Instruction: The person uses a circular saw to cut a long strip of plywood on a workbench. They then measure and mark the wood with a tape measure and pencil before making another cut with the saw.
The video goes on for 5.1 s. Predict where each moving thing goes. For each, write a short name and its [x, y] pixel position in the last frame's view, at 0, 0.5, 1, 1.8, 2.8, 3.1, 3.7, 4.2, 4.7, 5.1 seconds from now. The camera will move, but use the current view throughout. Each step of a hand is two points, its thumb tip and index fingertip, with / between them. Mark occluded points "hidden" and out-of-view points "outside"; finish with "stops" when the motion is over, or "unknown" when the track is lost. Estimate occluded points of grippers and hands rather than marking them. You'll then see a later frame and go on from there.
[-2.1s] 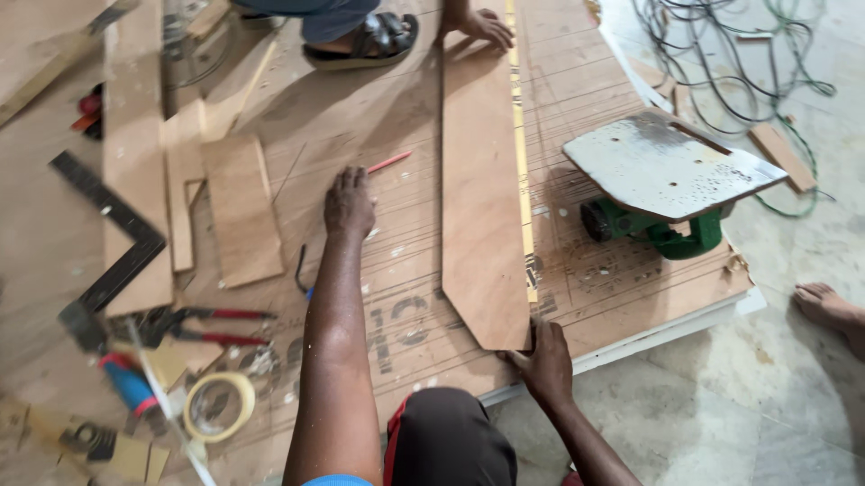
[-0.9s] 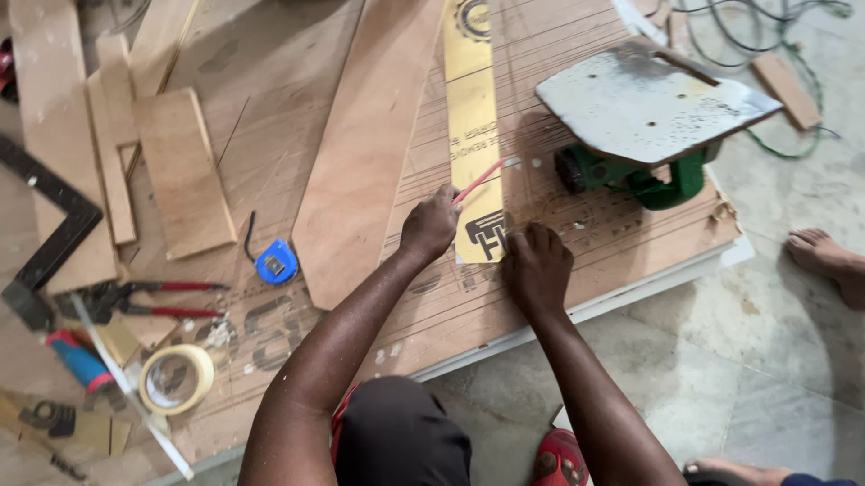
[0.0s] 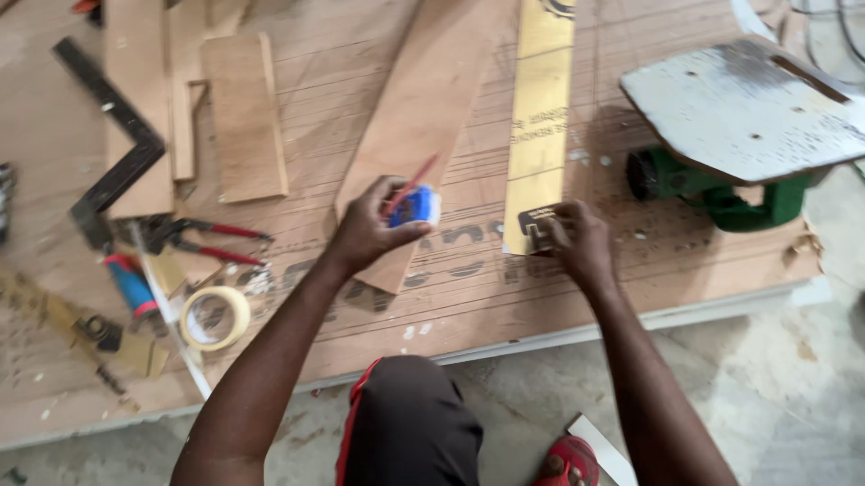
red pencil: [412, 184] [543, 194] [530, 193] [539, 196] [556, 244] [543, 234] [571, 180] [566, 224] [576, 193] [650, 179]
blue tape measure: [412, 207] [531, 222] [522, 221] [524, 224] [529, 268] [522, 260] [546, 252] [543, 263] [544, 263] [556, 262]
long gold printed laminate strip: [541, 121] [547, 107] [547, 107] [581, 123] [615, 186] stops
left hand: [427, 231]/[408, 190] [541, 251]/[529, 204] [530, 243]/[507, 206] [531, 243]/[510, 206] [528, 293]/[526, 248] [526, 284]/[516, 237] [552, 208]/[544, 213] [580, 235]/[584, 241] [578, 231]/[555, 239] [595, 250]/[584, 246]
right hand: [548, 218]/[557, 210] [546, 224]/[543, 211] [525, 229]/[528, 204] [542, 267]/[537, 233] [534, 276]/[534, 259] [532, 267]/[543, 258] [566, 232]/[567, 226] [577, 214]/[572, 211] [584, 215]/[596, 206] [638, 204]/[634, 198]

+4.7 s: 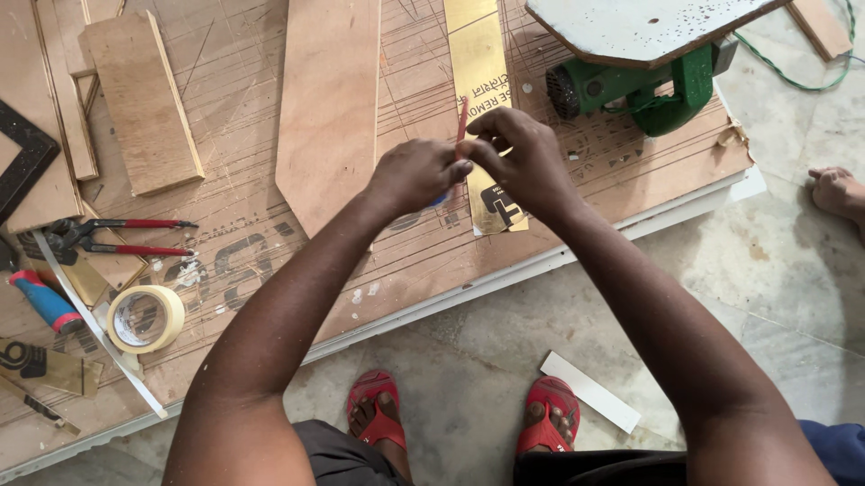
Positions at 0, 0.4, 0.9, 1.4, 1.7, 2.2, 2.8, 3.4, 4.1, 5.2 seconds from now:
red pencil: [462, 124] [534, 101] [528, 133] [525, 137] [528, 133] [526, 136] [560, 171] [580, 132] [573, 157] [573, 157]
blue tape measure: [441, 198] [452, 196] [440, 191] [433, 180] [427, 194] [428, 192] [428, 193] [432, 192] [428, 194] [425, 196]
left hand: [472, 163]/[457, 179] [489, 177]/[482, 178] [468, 176]/[458, 159] [439, 169]/[438, 163] [453, 161]/[444, 162] [449, 163]/[441, 157] [451, 165]/[443, 156] [453, 165]/[443, 159] [454, 167]/[445, 160] [446, 165]/[443, 163]
right hand: [467, 142]/[478, 131] [526, 127]/[521, 121] [517, 149]/[516, 148] [513, 150]/[516, 142] [512, 147]/[519, 146] [512, 149]/[519, 143] [565, 132]/[578, 121] [556, 117]/[547, 104] [535, 148]/[530, 148] [537, 152]/[532, 155]

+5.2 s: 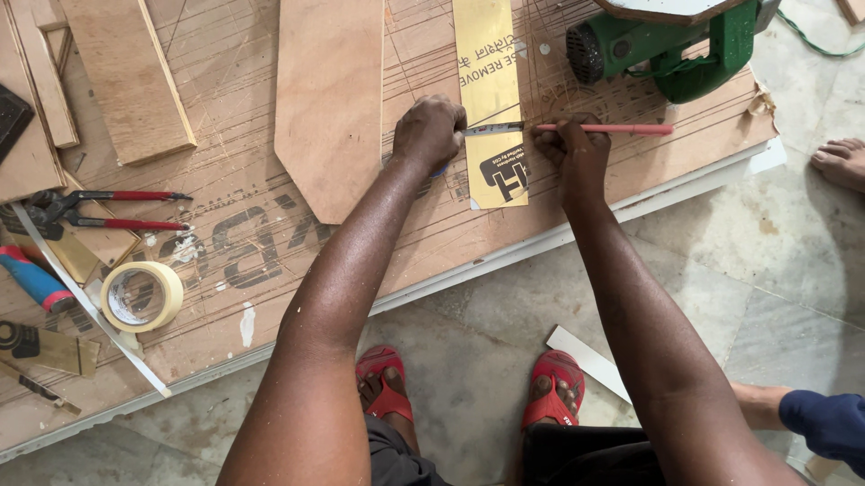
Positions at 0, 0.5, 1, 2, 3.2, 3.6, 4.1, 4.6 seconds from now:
red pencil: [603, 128] [578, 132] [560, 139] stops
right hand: [563, 122]/[557, 125] [537, 131]/[537, 128] [517, 137]/[521, 136] stops

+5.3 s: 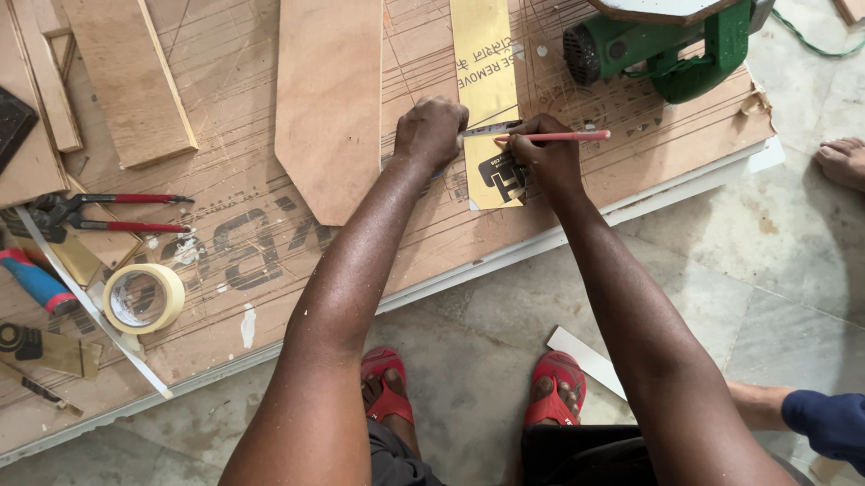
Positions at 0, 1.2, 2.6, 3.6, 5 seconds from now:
red pencil: [553, 136] [551, 135] [555, 133] [551, 133] [506, 188]
blue tape measure: [438, 170] [437, 161] [437, 159] [436, 159] [437, 131]
long gold printed laminate strip: [485, 81] [485, 81] [485, 81] [485, 81] [505, 1]
left hand: [459, 135]/[458, 131] [455, 121]/[457, 123] [456, 119]/[457, 119] [449, 121]/[457, 119] [448, 81]/[446, 84]
right hand: [514, 138]/[515, 138] [514, 133]/[515, 135] [516, 134]/[518, 134] [514, 134]/[516, 135] [477, 199]/[526, 142]

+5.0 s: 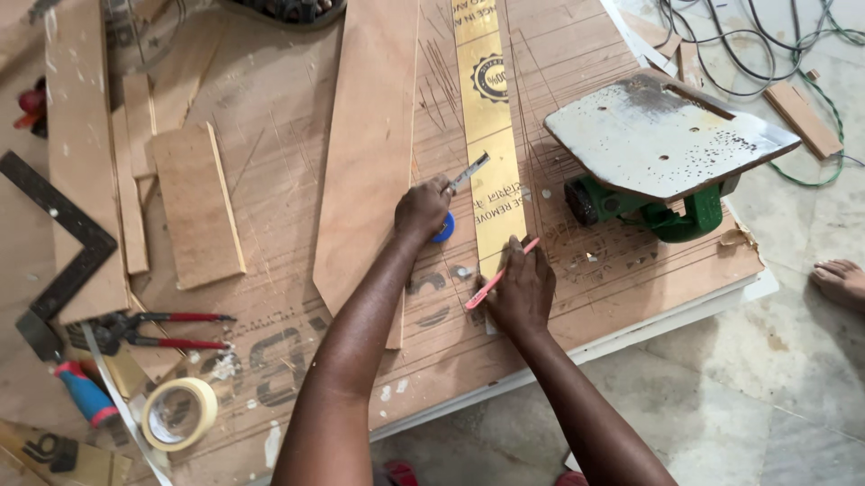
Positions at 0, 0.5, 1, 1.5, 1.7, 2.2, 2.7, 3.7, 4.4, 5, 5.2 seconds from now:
red pencil: [501, 274] [538, 323] [586, 386] [674, 449] [673, 447] [515, 217] [523, 192] [535, 131] [521, 106] [515, 109] [515, 111]
blue tape measure: [441, 227] [448, 224] [440, 206] [444, 142] [453, 128] [450, 144] stops
long gold printed laminate strip: [492, 135] [509, 128] [540, 235] [548, 268] [551, 274] [504, 183] stops
left hand: [450, 188]/[447, 190] [451, 187]/[451, 192] [452, 170]/[455, 174] [454, 118]/[453, 117] [459, 111]/[455, 110] [462, 113]/[459, 111] [455, 116]/[456, 112] stops
right hand: [477, 284]/[517, 236] [525, 327]/[550, 295] [555, 400]/[604, 343] [651, 445]/[660, 409] [633, 449]/[657, 408] [503, 210]/[511, 179] [529, 159]/[519, 161] [515, 110]/[515, 110] [492, 104]/[495, 107] stops

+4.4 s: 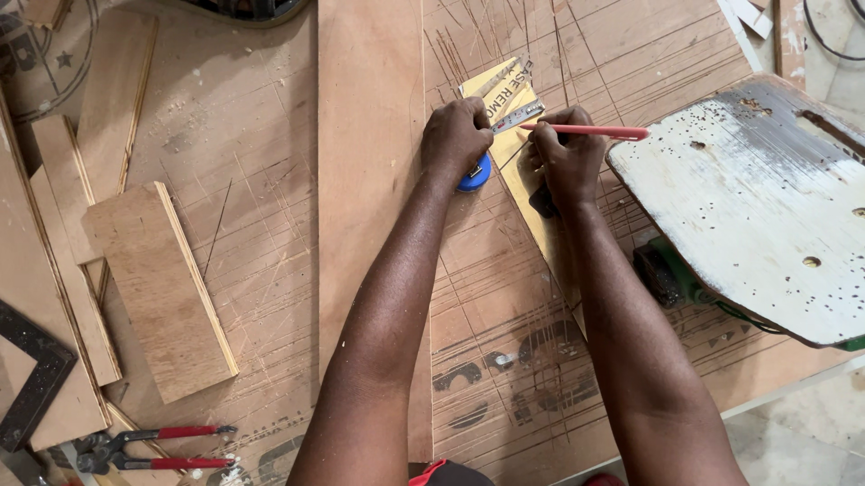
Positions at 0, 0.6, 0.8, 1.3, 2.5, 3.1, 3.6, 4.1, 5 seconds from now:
red pencil: [584, 130] [575, 130] [574, 132] [575, 134] [573, 136] [586, 135] [577, 136] [578, 136] [601, 376]
blue tape measure: [476, 171] [476, 172] [475, 173] [475, 173] [477, 173] [471, 156] [433, 175] stops
long gold printed laminate strip: [546, 240] [546, 240] [546, 240] [546, 240] [546, 240] [546, 240] [546, 240] [546, 240] [583, 272]
left hand: [483, 134]/[484, 129] [482, 136]/[483, 130] [482, 136]/[483, 130] [482, 135]/[484, 130] [482, 135]/[485, 130] [481, 106]/[477, 109] [419, 128]/[421, 133] [421, 128]/[423, 131] [420, 135]/[425, 136]
right hand: [541, 123]/[545, 128] [532, 124]/[538, 127] [533, 125]/[537, 128] [533, 127]/[539, 130] [534, 128]/[540, 133] [546, 123]/[548, 126] [539, 127]/[543, 131] [540, 127]/[543, 132] [585, 353]/[596, 318]

